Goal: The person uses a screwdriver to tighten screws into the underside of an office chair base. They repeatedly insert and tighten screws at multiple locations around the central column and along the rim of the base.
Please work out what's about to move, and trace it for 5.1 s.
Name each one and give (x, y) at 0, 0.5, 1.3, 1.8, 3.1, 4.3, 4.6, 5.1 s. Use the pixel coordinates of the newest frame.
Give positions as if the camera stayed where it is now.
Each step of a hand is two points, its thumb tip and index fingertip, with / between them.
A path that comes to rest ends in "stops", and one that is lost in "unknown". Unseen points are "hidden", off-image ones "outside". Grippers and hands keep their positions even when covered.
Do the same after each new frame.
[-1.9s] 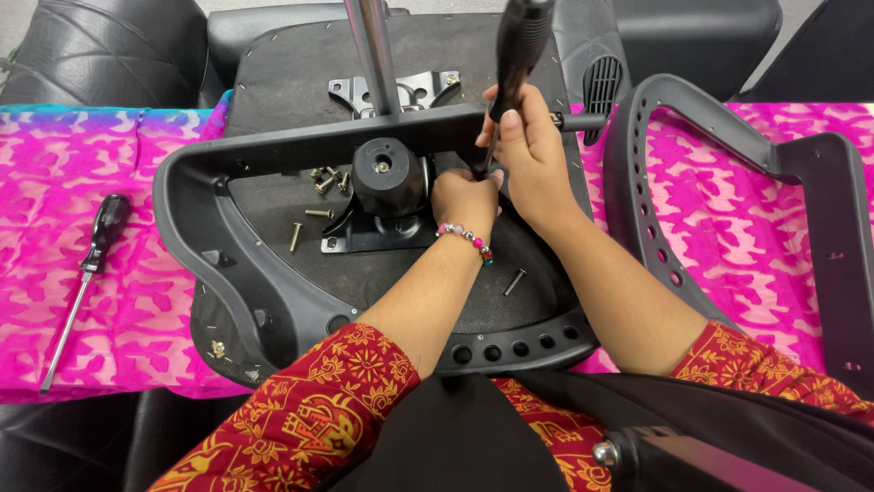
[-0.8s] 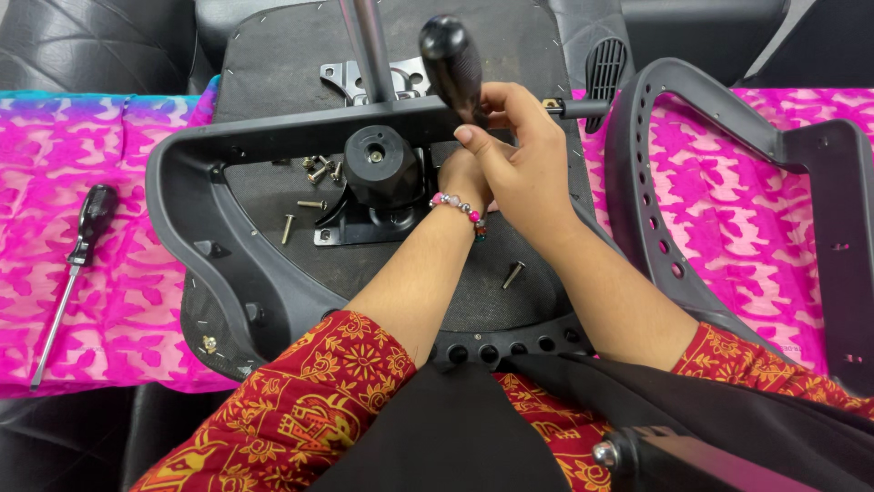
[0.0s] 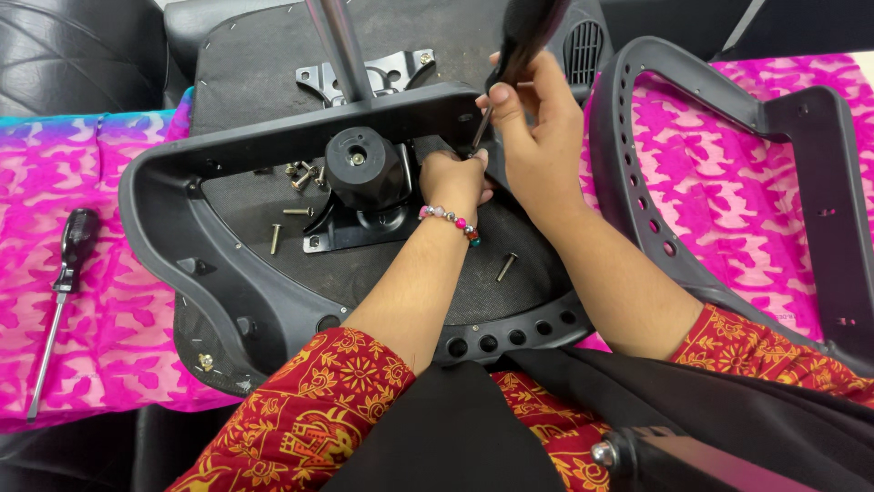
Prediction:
screwdriver with black ribbed handle: (511, 66) (546, 60) (579, 64) (581, 45) (548, 51) (502, 53) (489, 55) (459, 52)
black plastic loop armrest: (321, 131) (321, 135) (314, 126) (301, 125) (304, 132) (310, 135) (311, 134) (319, 133)
left hand: (484, 151)/(477, 167) (503, 153)/(485, 170) (502, 141)/(492, 151) (491, 127)/(480, 146) (493, 130)/(477, 157) (503, 134)/(479, 152) stops
right hand: (496, 85)/(497, 65) (529, 71)/(540, 47) (578, 64)/(585, 40) (580, 47)/(589, 31) (521, 67)/(544, 45) (472, 80)/(492, 51) (461, 82)/(476, 51) (450, 83)/(437, 70)

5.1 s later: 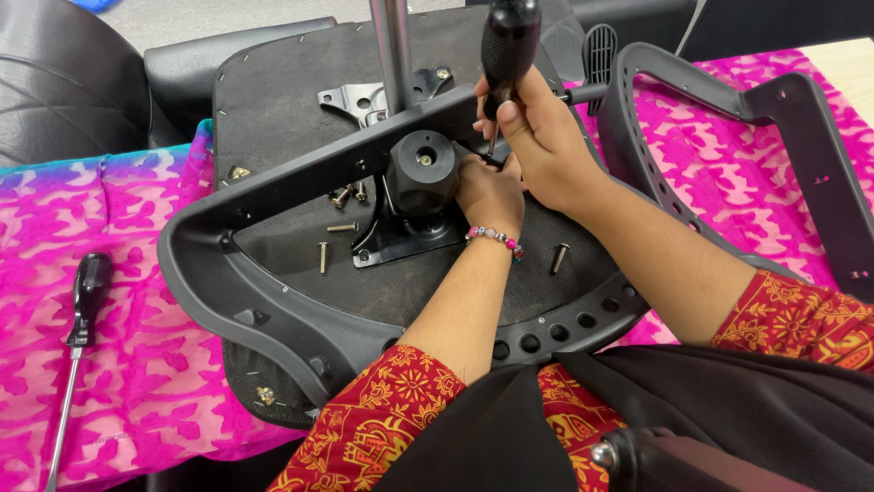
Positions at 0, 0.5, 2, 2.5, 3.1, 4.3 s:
screwdriver with black ribbed handle: (504, 71) (516, 73) (556, 76) (549, 73) (568, 74) (564, 61)
left hand: (519, 148)/(501, 167) (522, 150)/(500, 169) (523, 162)/(502, 156) (516, 164)/(488, 165) (516, 159)/(485, 151) (521, 155)/(487, 148)
right hand: (497, 100)/(481, 89) (496, 113)/(493, 94) (544, 105)/(543, 74) (559, 91)/(521, 82) (554, 52)/(542, 117) (558, 38)/(543, 114)

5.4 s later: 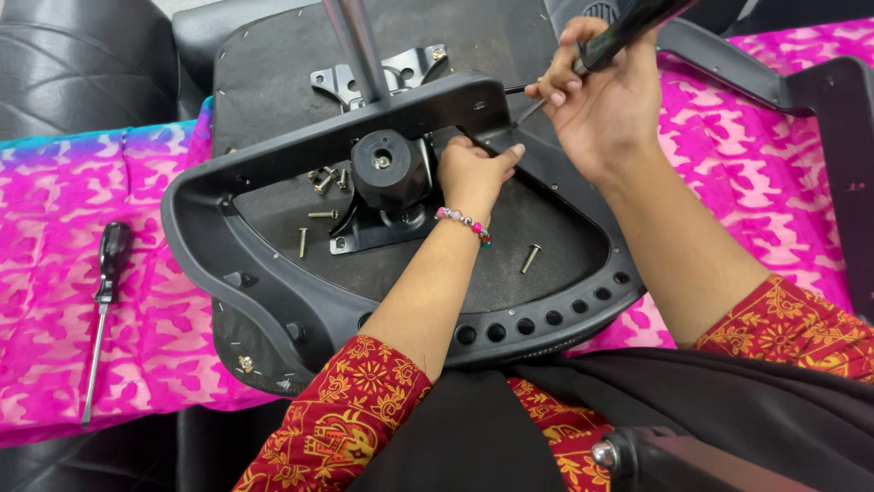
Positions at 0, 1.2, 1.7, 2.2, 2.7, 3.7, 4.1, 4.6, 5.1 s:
screwdriver with black ribbed handle: (601, 51) (602, 88) (590, 88) (604, 80) (580, 77) (529, 58) (524, 61) (494, 66) (490, 50)
black plastic loop armrest: (341, 135) (323, 125) (313, 128) (307, 130) (309, 124) (324, 134) (325, 136) (328, 137) (332, 134)
left hand: (520, 149)/(491, 150) (507, 133)/(502, 138) (498, 130)/(493, 145) (487, 128)/(492, 134) (488, 119)/(486, 139) (492, 124)/(488, 143) (492, 129)/(492, 146) stops
right hand: (657, 14)/(571, 46) (584, 94)/(578, 77) (587, 90)/(576, 80) (608, 75)/(594, 74) (572, 73)/(560, 67) (519, 55)/(526, 55) (503, 71)/(507, 60) (482, 89)/(485, 58) (529, 32)/(474, 63)

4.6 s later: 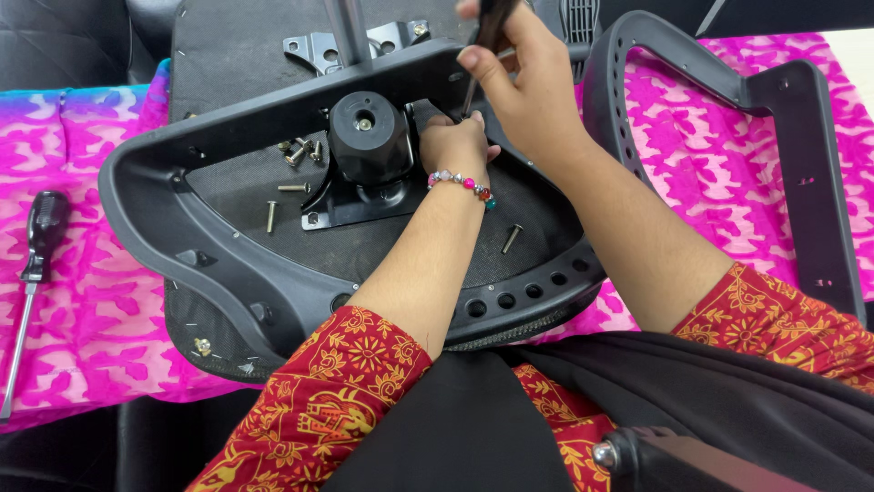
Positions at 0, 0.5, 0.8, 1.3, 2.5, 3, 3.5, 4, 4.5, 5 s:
screwdriver with black ribbed handle: (489, 30) (484, 10) outside outside (449, 195) stops
black plastic loop armrest: (303, 108) (308, 105) (312, 102) (314, 97) (311, 106) (318, 106) (316, 105) (322, 102) stops
left hand: (477, 113)/(473, 130) (474, 114)/(468, 129) (477, 112)/(473, 127) (478, 117)/(473, 128) (479, 102)/(481, 119) (485, 109)/(490, 118) (488, 131)/(478, 124) (486, 129)/(470, 125) (490, 132)/(474, 125) (494, 127)/(474, 128)
right hand: (473, 58)/(477, 26) (523, 1)/(464, 32) (501, 4)/(452, 29) (507, 13)/(456, 51) (498, 145)/(518, 157) (493, 128)/(494, 115) (482, 126)/(484, 115) (487, 121)/(492, 117) (488, 117)/(485, 113) (494, 111)/(497, 103)

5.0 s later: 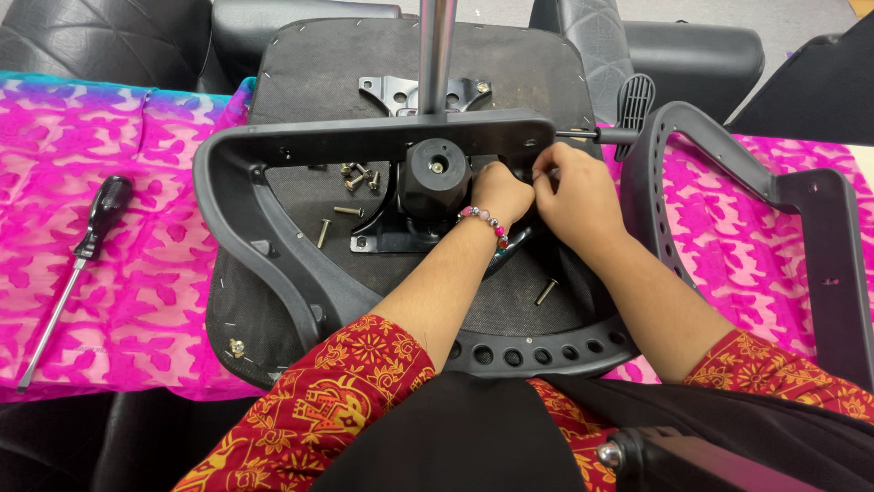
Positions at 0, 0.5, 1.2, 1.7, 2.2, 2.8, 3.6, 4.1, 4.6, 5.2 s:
screwdriver with black ribbed handle: (515, 243) (515, 243) (492, 255) (477, 262) (502, 251) (627, 245) (694, 235) (652, 208) (647, 179) (656, 165)
left hand: (531, 186)/(511, 184) (542, 189)/(503, 175) (498, 229)/(490, 219) (506, 258)/(485, 225) (512, 241)/(494, 226) (529, 216)/(535, 236) (553, 229)/(538, 222) (552, 205)/(545, 211) (559, 204)/(556, 216) (559, 211)/(562, 221)
right hand: (539, 173)/(543, 167) (554, 165)/(553, 157) (433, 146)/(431, 139) (470, 147)/(459, 140) (560, 228)/(536, 179) (575, 185)/(580, 181) (632, 207)/(621, 215) (610, 185)/(606, 191) (586, 189)/(588, 186) (589, 190)/(606, 169)

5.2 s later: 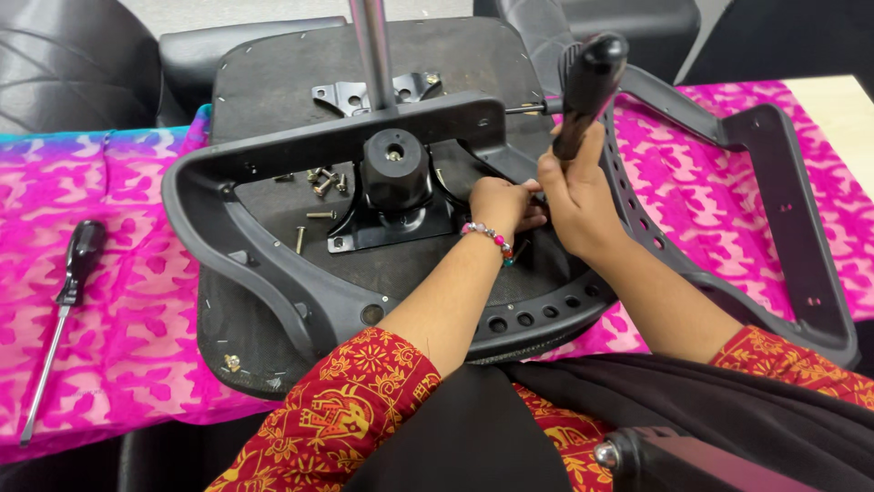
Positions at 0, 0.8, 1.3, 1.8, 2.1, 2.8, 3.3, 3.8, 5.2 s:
screwdriver with black ribbed handle: (580, 112) (553, 102) (567, 101) (548, 101) (575, 89) (537, 105) (521, 109) (530, 106) (552, 92)
right hand: (548, 156)/(562, 133) (568, 129)/(540, 138) (571, 126)/(555, 125) (572, 107)/(524, 142) (590, 109)/(554, 117) (561, 118)/(530, 139) (542, 135)/(519, 132) (532, 142)/(531, 127) (578, 106)/(546, 124)

